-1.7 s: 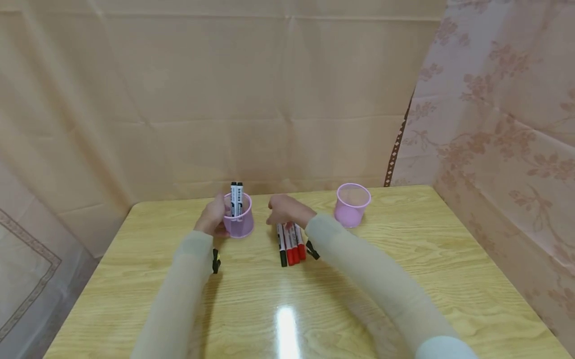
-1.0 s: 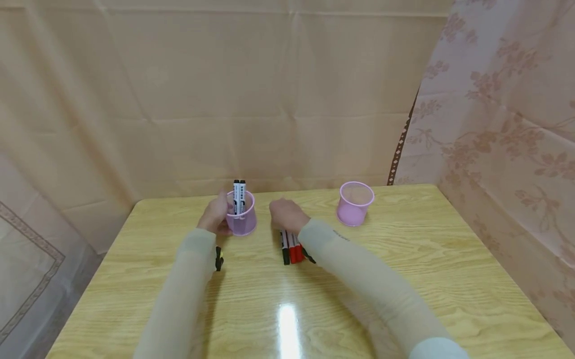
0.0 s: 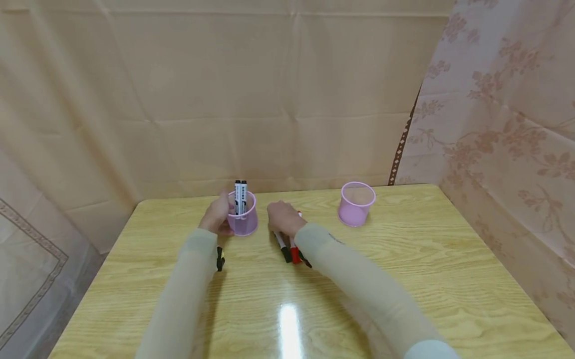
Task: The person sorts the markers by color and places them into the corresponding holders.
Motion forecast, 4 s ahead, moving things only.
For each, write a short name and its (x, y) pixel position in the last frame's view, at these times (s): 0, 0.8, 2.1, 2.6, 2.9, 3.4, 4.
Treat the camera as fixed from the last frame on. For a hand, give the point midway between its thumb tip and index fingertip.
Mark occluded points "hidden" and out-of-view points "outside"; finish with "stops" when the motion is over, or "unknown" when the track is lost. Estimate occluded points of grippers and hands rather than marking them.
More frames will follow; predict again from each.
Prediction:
white marker with black cap: (282, 244) (272, 243) (271, 243) (272, 242) (271, 234) (264, 208) (253, 186)
right hand: (276, 227) (267, 231) (267, 231) (266, 233) (266, 223) (257, 192) (251, 164)

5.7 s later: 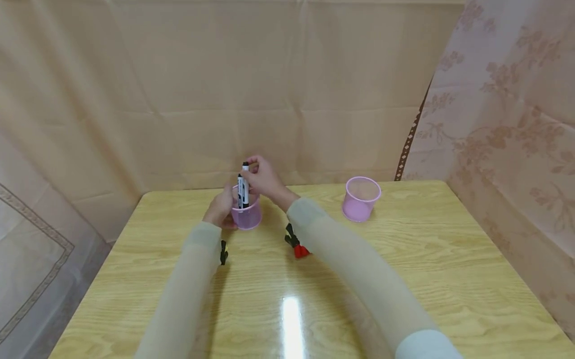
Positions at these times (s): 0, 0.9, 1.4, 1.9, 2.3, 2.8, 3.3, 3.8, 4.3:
right hand: (244, 168) (244, 174) (242, 181) stops

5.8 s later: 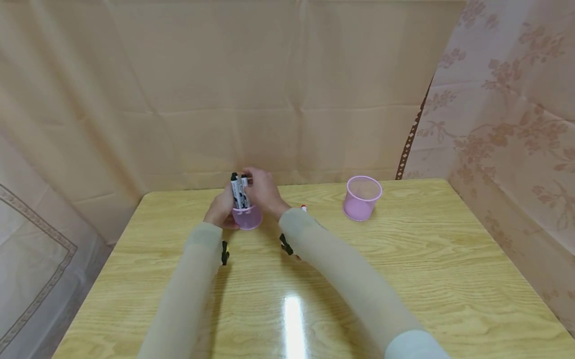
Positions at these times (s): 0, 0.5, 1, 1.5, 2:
right hand: (246, 179) (251, 181) (250, 187) (251, 188) (258, 183)

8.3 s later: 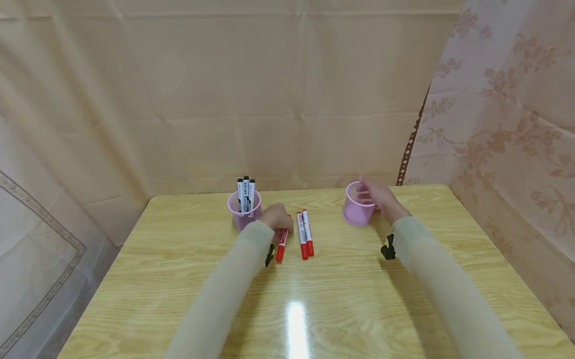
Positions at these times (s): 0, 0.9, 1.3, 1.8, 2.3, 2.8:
white marker with red cap: (283, 239) (303, 228) (314, 225) (323, 220) (331, 215) (341, 210)
left hand: (289, 229) (309, 216) (320, 213) (327, 207) (336, 199) (344, 192)

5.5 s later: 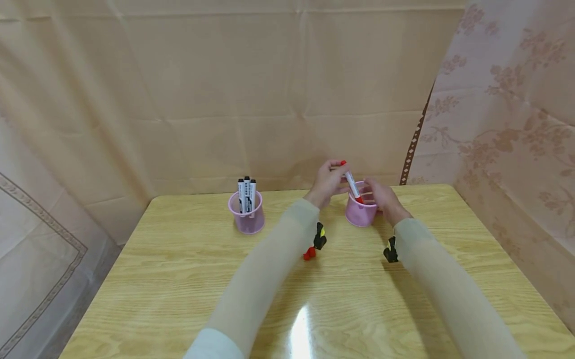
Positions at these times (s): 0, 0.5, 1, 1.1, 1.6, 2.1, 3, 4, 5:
white marker with red cap: (353, 186) (357, 191) (359, 193) stops
left hand: (349, 164) (358, 173) (359, 175) (361, 175) (362, 174) (366, 175) (365, 177) (367, 182) (365, 178)

